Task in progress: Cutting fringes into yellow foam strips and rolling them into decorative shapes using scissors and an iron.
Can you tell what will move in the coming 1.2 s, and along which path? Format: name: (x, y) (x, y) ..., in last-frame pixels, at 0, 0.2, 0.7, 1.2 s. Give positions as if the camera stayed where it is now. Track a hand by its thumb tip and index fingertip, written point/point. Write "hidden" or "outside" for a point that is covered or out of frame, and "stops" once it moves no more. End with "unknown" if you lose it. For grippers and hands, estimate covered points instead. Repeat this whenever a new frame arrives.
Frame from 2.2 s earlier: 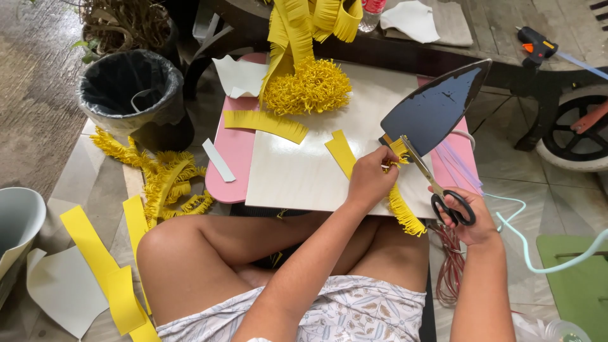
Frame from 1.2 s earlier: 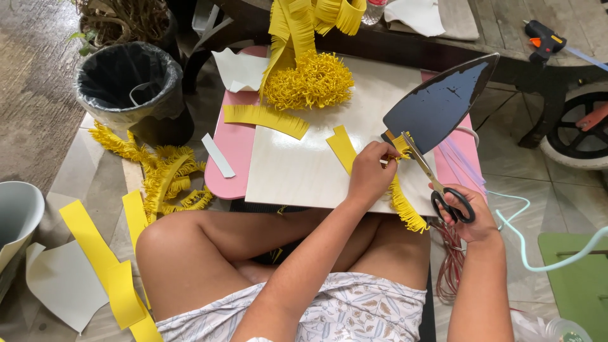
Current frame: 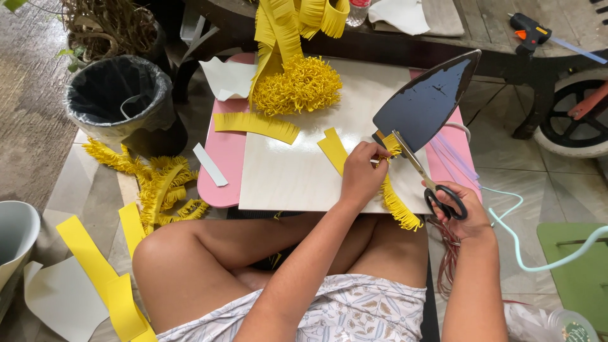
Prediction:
black-handled scissors: (427, 181) (428, 180) (423, 179) (421, 191)
curled yellow fringed foam strip: (389, 187) (389, 187) (386, 186) (365, 184)
left hand: (383, 162)/(388, 158) (384, 162)/(388, 158) (384, 160)/(387, 157) (364, 162)/(363, 154)
right hand: (438, 190)/(435, 189) (439, 190)/(435, 187) (434, 189)/(431, 187) (429, 210)/(426, 191)

